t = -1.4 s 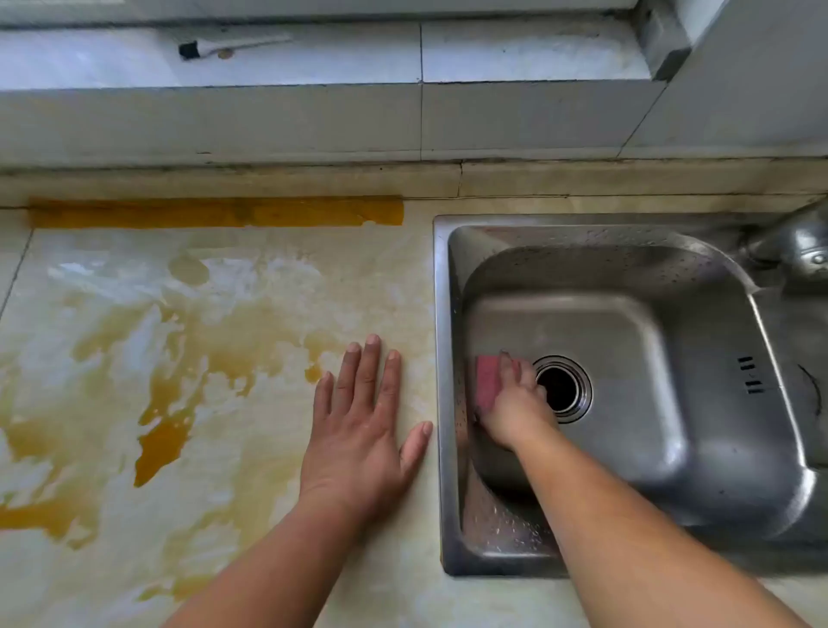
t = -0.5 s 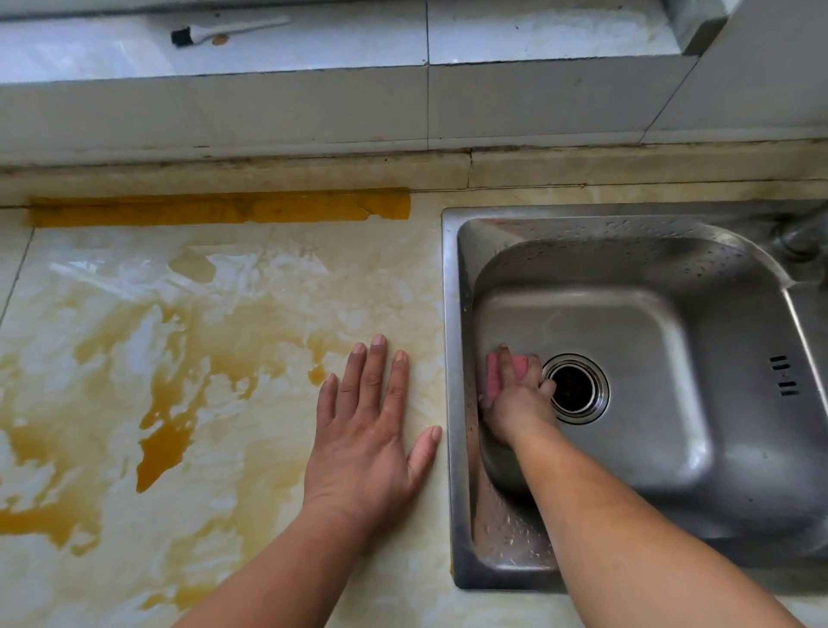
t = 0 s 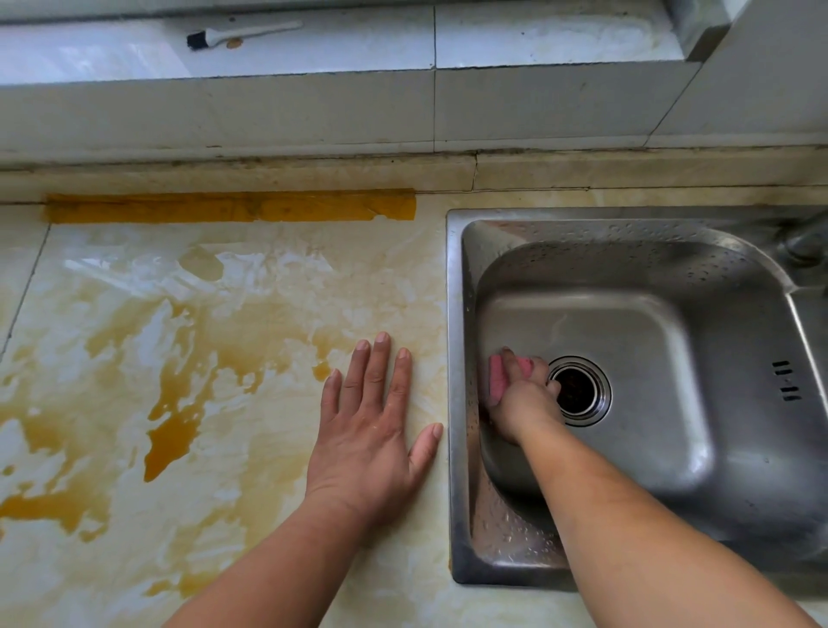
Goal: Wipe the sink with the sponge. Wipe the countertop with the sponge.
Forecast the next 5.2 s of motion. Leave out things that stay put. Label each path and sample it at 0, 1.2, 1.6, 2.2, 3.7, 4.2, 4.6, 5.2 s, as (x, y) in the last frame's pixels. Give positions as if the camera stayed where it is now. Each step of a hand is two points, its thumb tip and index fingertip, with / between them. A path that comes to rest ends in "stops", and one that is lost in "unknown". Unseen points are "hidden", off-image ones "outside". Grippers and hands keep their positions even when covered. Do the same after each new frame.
pink sponge: (507, 377) (455, 400) (357, 446) (302, 451) (254, 272) hidden hidden hidden
left hand: (434, 419)/(399, 347) (336, 436)/(298, 367) (194, 435)/(167, 366) (174, 420)/(154, 352) (185, 420)/(171, 356) (170, 414)/(152, 350) stops
right hand: (493, 387)/(505, 347) (439, 437)/(455, 339) (336, 460)/(364, 381) (278, 486)/(303, 415) (235, 294)/(247, 246) (197, 390)/(215, 331) (186, 332)/(194, 279) (165, 378)/(157, 323)

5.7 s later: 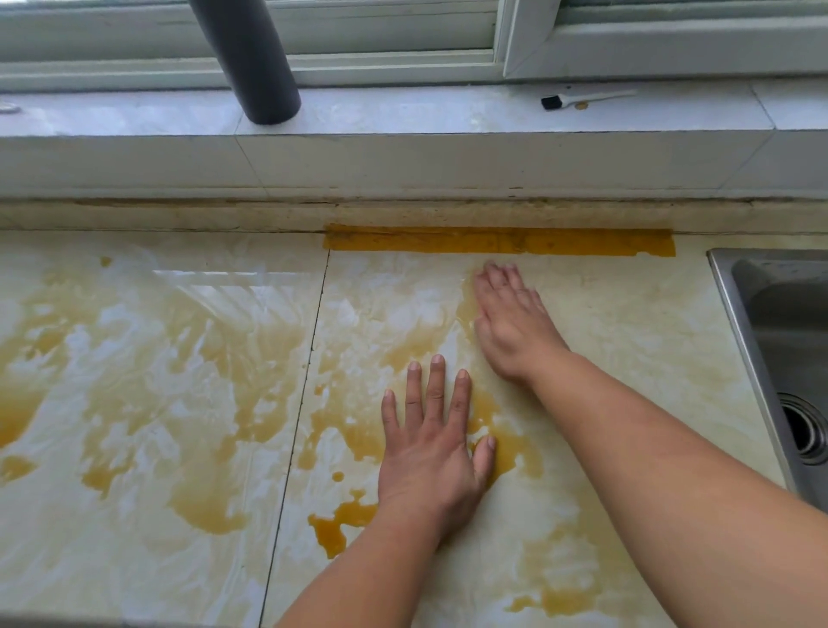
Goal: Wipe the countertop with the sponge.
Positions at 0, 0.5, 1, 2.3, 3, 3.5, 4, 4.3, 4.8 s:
pink sponge: hidden hidden hidden hidden (645, 513) (593, 593) (559, 499) (552, 498) (598, 518)
right hand: (481, 312)/(479, 269) (473, 315)/(459, 272) (487, 329)/(465, 286) (530, 338)/(514, 286) (633, 559)/(628, 485) outside/(572, 575) (511, 555)/(540, 483) (512, 550)/(535, 478) (571, 572)/(582, 495)

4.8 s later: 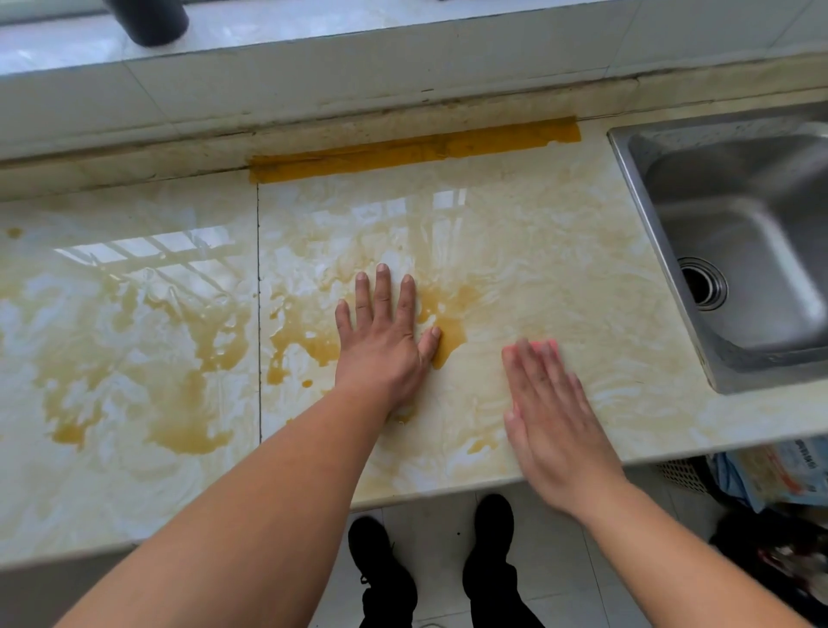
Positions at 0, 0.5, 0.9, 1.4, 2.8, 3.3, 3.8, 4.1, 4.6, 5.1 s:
pink sponge: (533, 361) (590, 399) (462, 414) (432, 333) (411, 225) (485, 307) (374, 231) (436, 214) (403, 246) (376, 252)
left hand: (433, 321)/(403, 273) (411, 331)/(388, 281) (366, 335)/(340, 285) (365, 335)/(338, 284) (366, 334)/(329, 281) (365, 333)/(326, 281) (365, 336)/(329, 282) (365, 335)/(327, 281) (365, 332)/(329, 279) (358, 332)/(327, 282)
right hand: (517, 407)/(520, 347) (562, 447)/(576, 383) (418, 468)/(446, 401) (402, 377)/(418, 317) (386, 256)/(383, 214) (450, 349)/(457, 302) (347, 262)/(348, 217) (414, 237)/(411, 196) (381, 285)/(376, 241) (354, 287)/(348, 241)

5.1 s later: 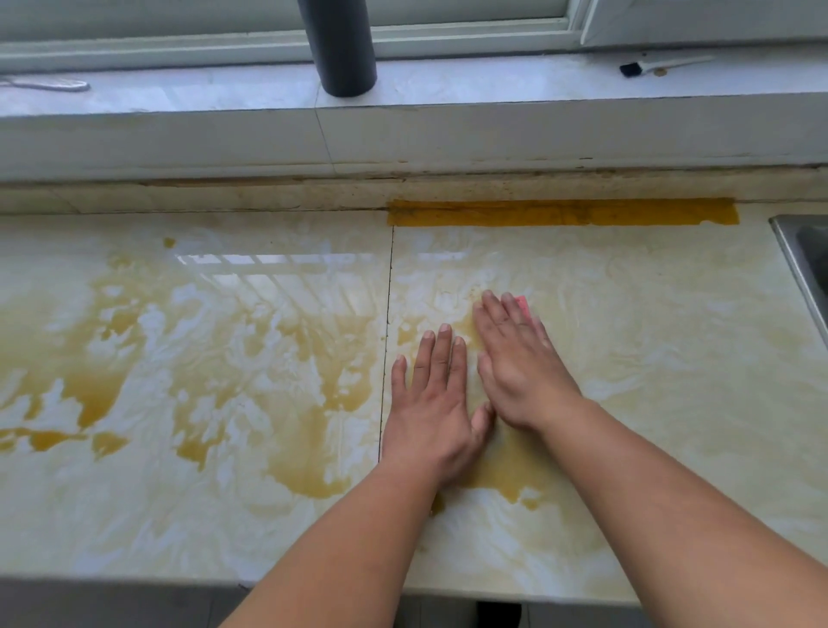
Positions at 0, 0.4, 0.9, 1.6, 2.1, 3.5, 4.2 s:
pink sponge: (514, 315) (516, 363) (487, 319) (550, 249) (538, 257) (586, 516) (500, 431)
left hand: (484, 395)/(456, 337) (427, 365)/(397, 310) stops
right hand: (484, 347)/(483, 298) (485, 404)/(482, 349) (457, 352)/(461, 300) (514, 266)/(527, 227) (515, 280)/(513, 238) (576, 591)/(554, 513) (476, 488)/(468, 424)

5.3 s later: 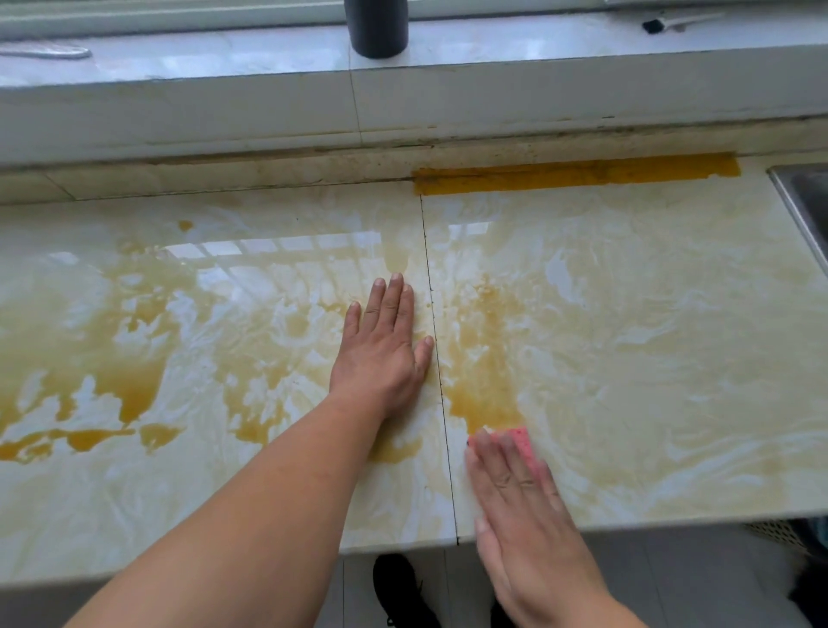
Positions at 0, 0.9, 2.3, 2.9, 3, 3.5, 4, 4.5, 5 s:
pink sponge: (507, 449) (494, 345) (466, 252) (465, 262) (528, 252) (528, 347) (543, 291) (467, 339) (463, 311)
right hand: (484, 521)/(480, 448) (465, 387)/(462, 335) (438, 280)/(435, 238) (454, 303)/(439, 257) (505, 284)/(505, 239) (512, 401)/(500, 345) (516, 325)/(514, 280) (438, 385)/(436, 330) (432, 344)/(435, 295)

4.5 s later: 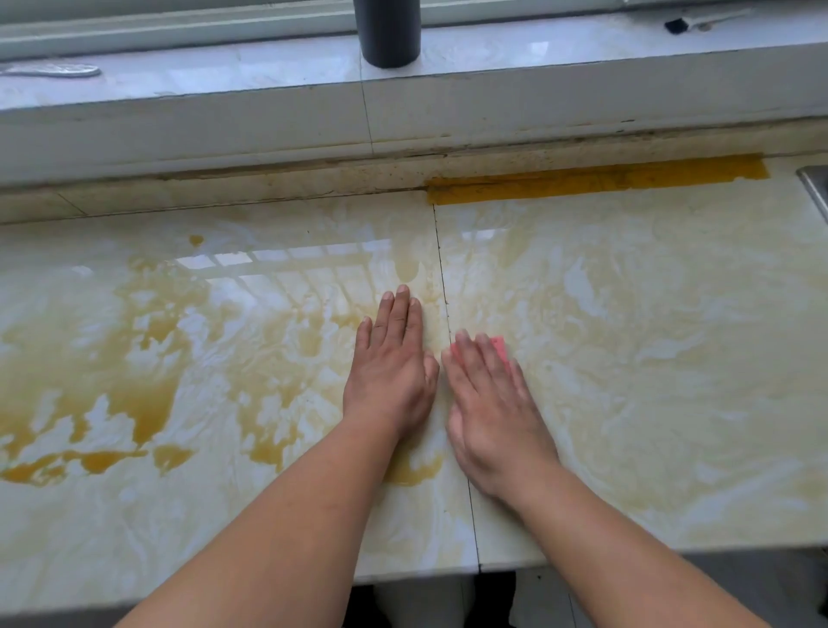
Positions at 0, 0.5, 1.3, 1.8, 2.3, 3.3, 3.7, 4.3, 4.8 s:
pink sponge: (485, 356) (481, 327) (444, 368) (424, 323) (414, 277) (396, 245) (436, 265) (423, 291) (452, 475)
left hand: (426, 346)/(409, 292) (428, 346)/(411, 295) (380, 365)/(344, 302) (375, 363)/(345, 304) (375, 359)/(344, 300) (374, 360)/(343, 299) (374, 361)/(343, 301) (370, 359)/(344, 301) (368, 358)/(346, 303)
right hand: (457, 404)/(452, 347) (450, 363)/(451, 310) (410, 421)/(410, 362) (398, 372)/(394, 322) (395, 317)/(387, 274) (380, 281)/(374, 235) (413, 299)/(412, 252) (405, 333)/(394, 284) (435, 551)/(425, 470)

